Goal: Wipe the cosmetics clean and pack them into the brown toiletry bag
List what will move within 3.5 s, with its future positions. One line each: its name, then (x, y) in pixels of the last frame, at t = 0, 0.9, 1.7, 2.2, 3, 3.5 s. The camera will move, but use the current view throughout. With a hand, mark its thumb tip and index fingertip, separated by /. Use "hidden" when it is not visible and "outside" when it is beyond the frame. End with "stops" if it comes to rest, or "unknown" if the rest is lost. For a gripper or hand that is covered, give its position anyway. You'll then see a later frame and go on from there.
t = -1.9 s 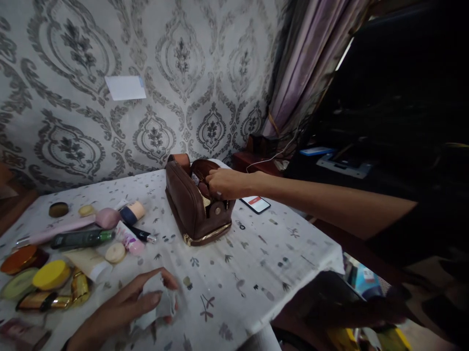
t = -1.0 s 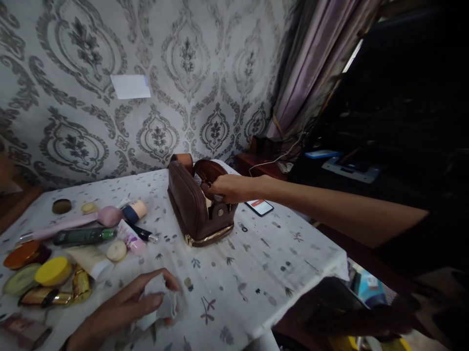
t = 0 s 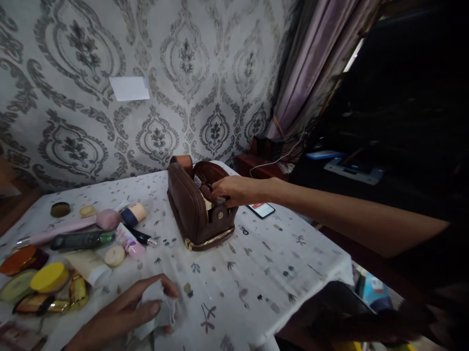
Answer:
white cleaning wipe: (157, 307) (158, 305) (157, 295) (151, 300) (136, 263) (147, 270)
left hand: (159, 303)/(172, 300) (160, 300)/(173, 297) (161, 295)/(173, 292) (155, 306)/(173, 297) (141, 264)/(144, 247) (154, 280)/(159, 251)
right hand: (224, 203)/(219, 206) (218, 215)/(215, 212) (226, 222)/(214, 215) (165, 269)/(183, 280) (142, 260)/(142, 278) (137, 271)/(158, 266)

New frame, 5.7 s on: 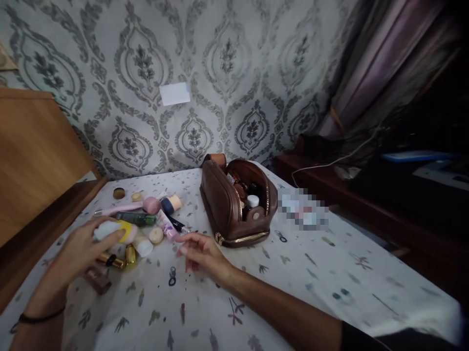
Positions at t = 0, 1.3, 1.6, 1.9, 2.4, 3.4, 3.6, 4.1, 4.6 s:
white cleaning wipe: (106, 232) (171, 257) (167, 269) (186, 250) (237, 202) (234, 205) (234, 205) (234, 205) (232, 213)
small jar with yellow lid: (125, 231) (174, 265) (175, 269) (207, 258) (263, 171) hidden hidden hidden (243, 204)
brown leather toiletry bag: (237, 201) (237, 201) (237, 201) (237, 201) (237, 201) (237, 195) (238, 196) (239, 195) (240, 191)
left hand: (123, 226)/(119, 221) (177, 233)/(186, 235) (176, 237)/(178, 234) (195, 227)/(199, 225) (237, 203)/(240, 198) (230, 207)/(242, 196) (232, 205)/(241, 196) (233, 206)/(240, 195) (229, 214)/(240, 198)
right hand: (179, 249)/(176, 243) (174, 275)/(169, 257) (173, 282)/(170, 254) (199, 275)/(194, 247) (252, 177)/(255, 172) (235, 216)/(238, 218) (235, 219)/(241, 218) (233, 217)/(240, 218) (272, 220)/(259, 226)

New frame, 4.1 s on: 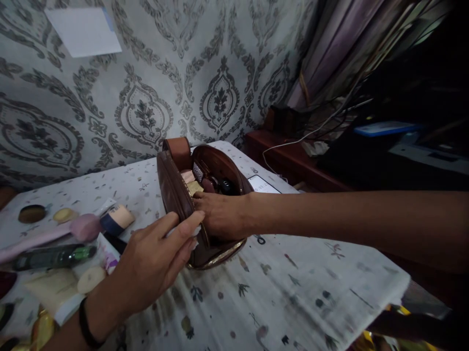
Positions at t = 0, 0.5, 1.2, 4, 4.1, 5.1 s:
white cleaning wipe: (192, 235) (191, 247) (222, 213) hidden (144, 321) hidden
left hand: (190, 238)/(202, 213) (187, 246)/(202, 217) (204, 217)/(221, 205) (165, 310)/(166, 306) (154, 319)/(153, 313) (98, 316)/(130, 291)
right hand: (200, 229)/(209, 229) (249, 246)/(232, 254) (251, 249)/(229, 254) (219, 255)/(223, 248) (217, 265)/(217, 258) (91, 330)/(109, 325)

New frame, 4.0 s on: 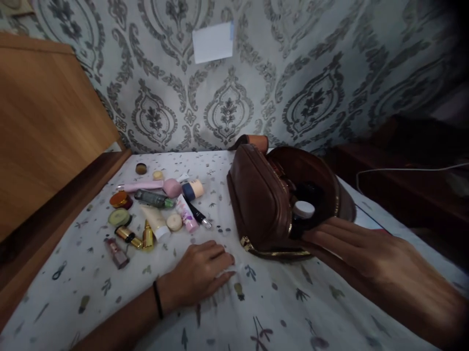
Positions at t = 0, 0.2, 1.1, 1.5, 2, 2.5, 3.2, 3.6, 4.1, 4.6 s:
white cleaning wipe: hidden (216, 266) hidden hidden (152, 248) (142, 242) (127, 249) (137, 270) (192, 260) (185, 245)
shiny gold lipstick tube: (148, 235) (148, 235) (148, 235) (148, 235) hidden hidden (139, 234) (153, 250) (197, 241) (198, 271)
left hand: (229, 269)/(230, 267) (228, 267)/(220, 265) (198, 242)/(210, 240) (211, 262)/(217, 253) (147, 238)/(154, 236) (147, 240)/(143, 232) (136, 245)/(134, 228) (148, 269)/(148, 243) (203, 261)/(198, 231) (192, 224)/(182, 243)
right hand: (311, 244)/(305, 245) (311, 249)/(303, 247) (194, 248)/(193, 254) (192, 264)/(204, 257) (204, 250)/(206, 264) (197, 257)/(201, 269) (194, 261)/(199, 275) (188, 272)/(183, 270) (203, 259)/(196, 250) (188, 274)/(191, 264)

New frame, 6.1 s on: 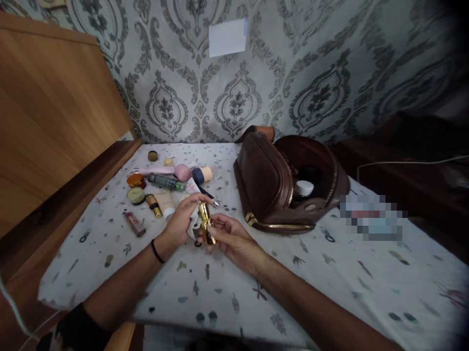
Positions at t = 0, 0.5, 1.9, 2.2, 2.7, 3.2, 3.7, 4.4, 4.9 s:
white cleaning wipe: (193, 222) (206, 222) (201, 230) (248, 244) hidden hidden hidden hidden hidden
shiny gold lipstick tube: (207, 224) (210, 216) (221, 218) (306, 198) (345, 181) (315, 194) (301, 203) (298, 202) (299, 198)
left hand: (208, 203)/(210, 204) (215, 203)/(212, 212) (211, 204)/(214, 205) (266, 233)/(269, 219) (312, 250)/(308, 217) (307, 250)/(312, 219) (305, 252)/(310, 220) (302, 250)/(308, 216) (301, 244)/(300, 208)
right hand: (208, 228)/(205, 223) (213, 222)/(211, 218) (238, 207)/(228, 213) (340, 192)/(313, 192) (352, 169)/(346, 159) (316, 192)/(312, 190) (307, 196)/(305, 206) (301, 200)/(305, 210) (330, 199)/(337, 209)

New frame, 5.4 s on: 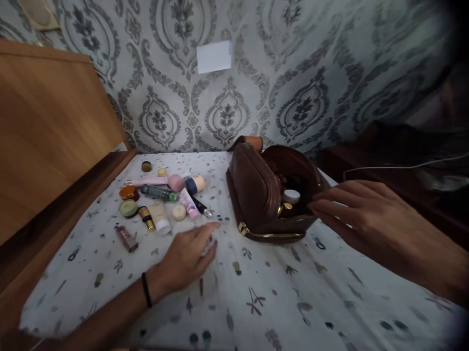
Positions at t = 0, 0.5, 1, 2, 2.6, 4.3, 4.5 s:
white cleaning wipe: hidden hidden (141, 228) (201, 227) (188, 231) hidden (193, 235)
gold and black cosmetic tube: (147, 218) (147, 218) (150, 224) (202, 211) (199, 234) (203, 236) (204, 237)
left hand: (213, 241)/(220, 227) (144, 223)/(150, 202) (145, 226)/(142, 223) (209, 220)/(202, 206) (193, 205)/(204, 216) unknown
right hand: (305, 214)/(302, 218) (240, 261)/(239, 271) (193, 271)/(192, 280) (213, 230)/(208, 226) (203, 244)/(202, 236) (204, 255)/(199, 239) (205, 258)/(201, 240)

